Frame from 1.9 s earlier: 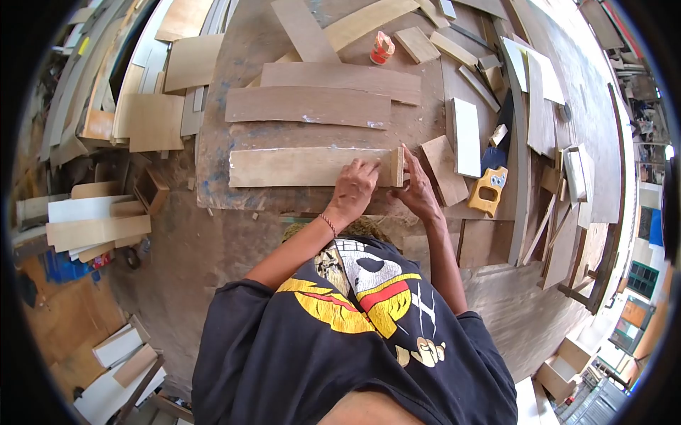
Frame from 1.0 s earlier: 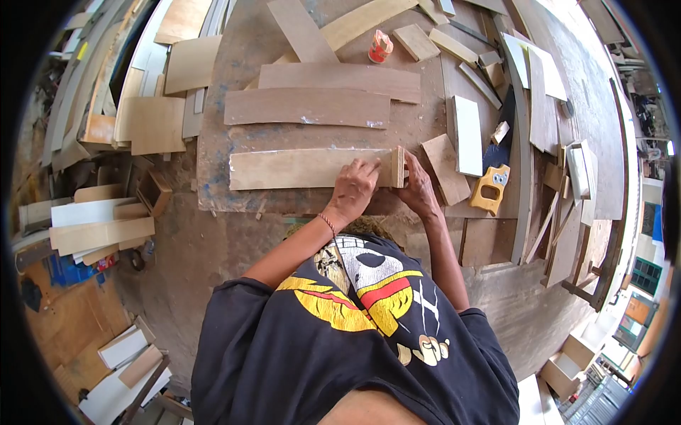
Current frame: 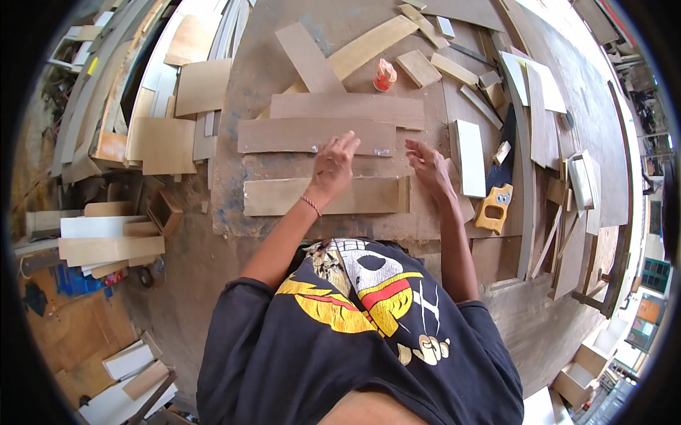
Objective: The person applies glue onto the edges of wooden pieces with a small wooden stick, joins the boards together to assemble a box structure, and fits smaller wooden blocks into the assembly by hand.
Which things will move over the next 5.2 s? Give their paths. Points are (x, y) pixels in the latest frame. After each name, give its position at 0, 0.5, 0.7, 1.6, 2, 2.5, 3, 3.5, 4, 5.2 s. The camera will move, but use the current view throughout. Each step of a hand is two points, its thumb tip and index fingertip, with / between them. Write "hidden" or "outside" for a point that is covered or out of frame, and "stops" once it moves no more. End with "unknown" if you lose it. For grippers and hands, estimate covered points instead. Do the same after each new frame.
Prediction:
long brown plywood board: (313, 135) (316, 137) (317, 140) (321, 168) (320, 170) (322, 133) (320, 143) (323, 149) (321, 168) (315, 164)
left hand: (345, 157)/(357, 141) (246, 130)/(231, 122) (246, 133)/(234, 127) (236, 173)/(239, 165) (236, 174)/(239, 166) (219, 142)/(222, 135) (223, 142)/(227, 138) (229, 149)/(233, 145) (227, 174)/(231, 171) (254, 211)/(218, 189)
right hand: (412, 155)/(408, 143) (393, 136)/(399, 125) (395, 138)/(395, 125) (406, 166)/(407, 162) (403, 166)/(403, 163) (404, 101)/(403, 106) (400, 120)/(398, 124) (402, 137)/(398, 134) (399, 169)/(393, 163) (353, 170)/(347, 172)

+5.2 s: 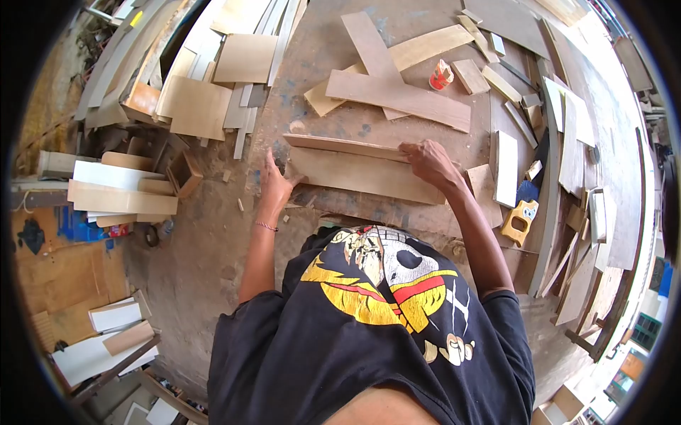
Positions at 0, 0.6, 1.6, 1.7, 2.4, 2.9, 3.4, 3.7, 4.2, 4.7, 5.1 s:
long brown plywood board: (360, 149) (360, 149) (365, 153) (365, 153) (365, 153) (336, 144) (343, 151) (337, 163) (356, 168) stops
left hand: (303, 177)/(269, 149) (311, 185)/(266, 143) (313, 186)/(272, 137) (313, 186)/(273, 138) (426, 168)/(439, 139) (438, 171)/(458, 170) (439, 166)/(460, 170) (435, 165)/(455, 167) (430, 166)/(451, 169) stops
right hand: (414, 156)/(408, 156) (412, 157)/(402, 155) (438, 138)/(435, 133) (461, 138)/(454, 139) (436, 219)/(461, 197) (451, 215)/(457, 197) (450, 210)/(456, 193) (448, 206)/(453, 191) (443, 205)/(451, 192) (449, 207)/(451, 193) (453, 203)/(454, 190)

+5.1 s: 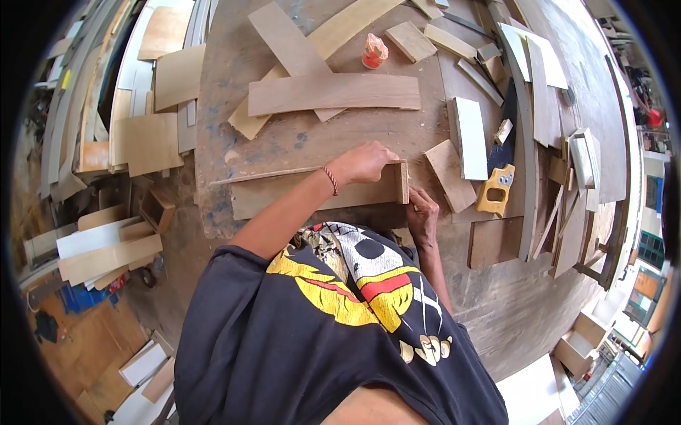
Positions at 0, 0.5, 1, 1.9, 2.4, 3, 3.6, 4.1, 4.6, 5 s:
long brown plywood board: (305, 171) (300, 170) (292, 161) (291, 175) (297, 178) (313, 169) stops
small wooden end block: (402, 182) (402, 183) (399, 181) (409, 180) (406, 179) (432, 175) (399, 75) (356, 74) (384, 85) (387, 89)
left hand: (372, 166)/(395, 161) (373, 166)/(400, 161) (375, 169)/(399, 161) (385, 171)/(398, 159) (384, 168)/(395, 157) (403, 167)/(403, 132) (405, 104)/(348, 60) (354, 77)/(341, 78) (376, 86)/(367, 76) (377, 88)/(373, 74)
right hand: (408, 198)/(405, 184) (404, 201)/(405, 181) (408, 201)/(409, 182) (403, 203)/(419, 178) (401, 198)/(411, 180) (433, 195)/(439, 193) (402, 109)/(415, 98) (389, 68)/(399, 57) (383, 48)/(385, 49) (386, 52)/(387, 51)

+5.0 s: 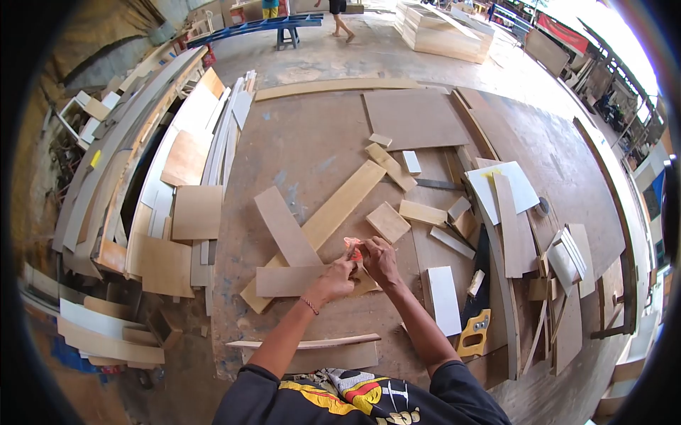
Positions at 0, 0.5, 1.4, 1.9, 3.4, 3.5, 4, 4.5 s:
small wooden end block: (363, 282) (363, 282) (362, 279) (354, 264) (329, 288) stops
small wooden glue stick: (359, 245) (367, 247) (373, 247) (388, 247) (341, 319) (363, 305) (356, 291) (360, 289)
left hand: (355, 282)/(352, 270) (355, 280)/(355, 268) (356, 276)/(354, 266) (346, 274)/(341, 266) (321, 299)/(315, 298) stops
right hand: (361, 249)/(362, 248) (365, 240)/(369, 247) (382, 248)/(382, 249) (417, 256)/(410, 254) (367, 334)/(356, 331) (384, 320)/(369, 320) (372, 315)/(374, 306) (377, 310)/(376, 301)

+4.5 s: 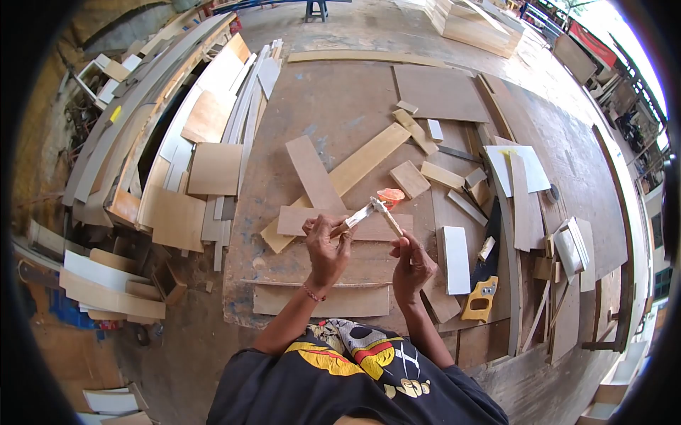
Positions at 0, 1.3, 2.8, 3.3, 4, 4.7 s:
small wooden end block: (359, 217) (363, 224) (356, 223) (357, 223) (368, 221) (372, 228)
small wooden glue stick: (388, 218) (387, 221) (384, 222) (382, 226) (409, 195) (404, 197)
left hand: (352, 226)/(345, 223) (361, 232)/(352, 233) (354, 230)/(350, 225) (353, 230)/(348, 227) (365, 227)/(359, 225) (371, 228)/(363, 226)
right hand: (403, 239)/(403, 230) (396, 238)/(393, 234) (396, 241)/(396, 233) (392, 248)/(392, 241) (426, 206)/(421, 207) (407, 201)/(416, 188)

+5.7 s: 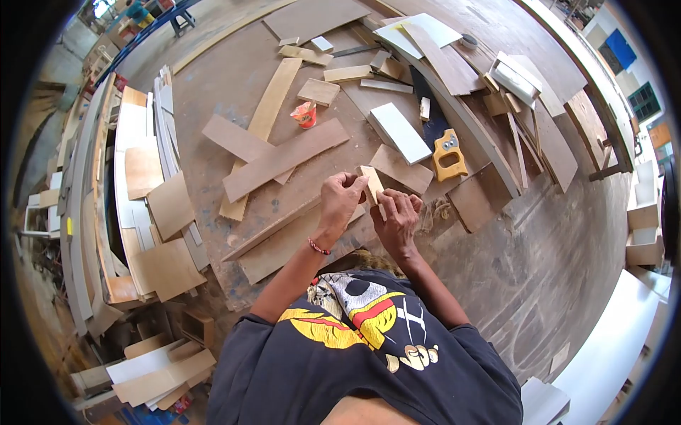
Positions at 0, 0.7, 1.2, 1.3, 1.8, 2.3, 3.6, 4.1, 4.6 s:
long brown plywood board: (289, 218) (276, 225) (279, 218) (279, 218) (279, 223) (276, 225) (273, 225) (272, 227) (262, 237)
small wooden end block: (371, 185) (366, 202) (360, 197) (360, 197) (356, 194) (358, 194) (357, 194) hidden hidden
left hand: (364, 176)/(364, 180) (328, 192)/(326, 174) (330, 194)/(333, 191) (331, 193)/(334, 190) (331, 191)/(336, 189) (330, 197)/(333, 196) (337, 197)/(342, 180) (225, 212)/(222, 205) (273, 273)/(222, 278)
right hand: (375, 204)/(379, 194) (372, 213)/(377, 207) (366, 211)/(370, 203) (365, 211)/(369, 203) (361, 207)/(365, 199) (365, 222)/(369, 196) (362, 219)/(361, 195) (296, 196)/(292, 179) (224, 241)/(248, 240)

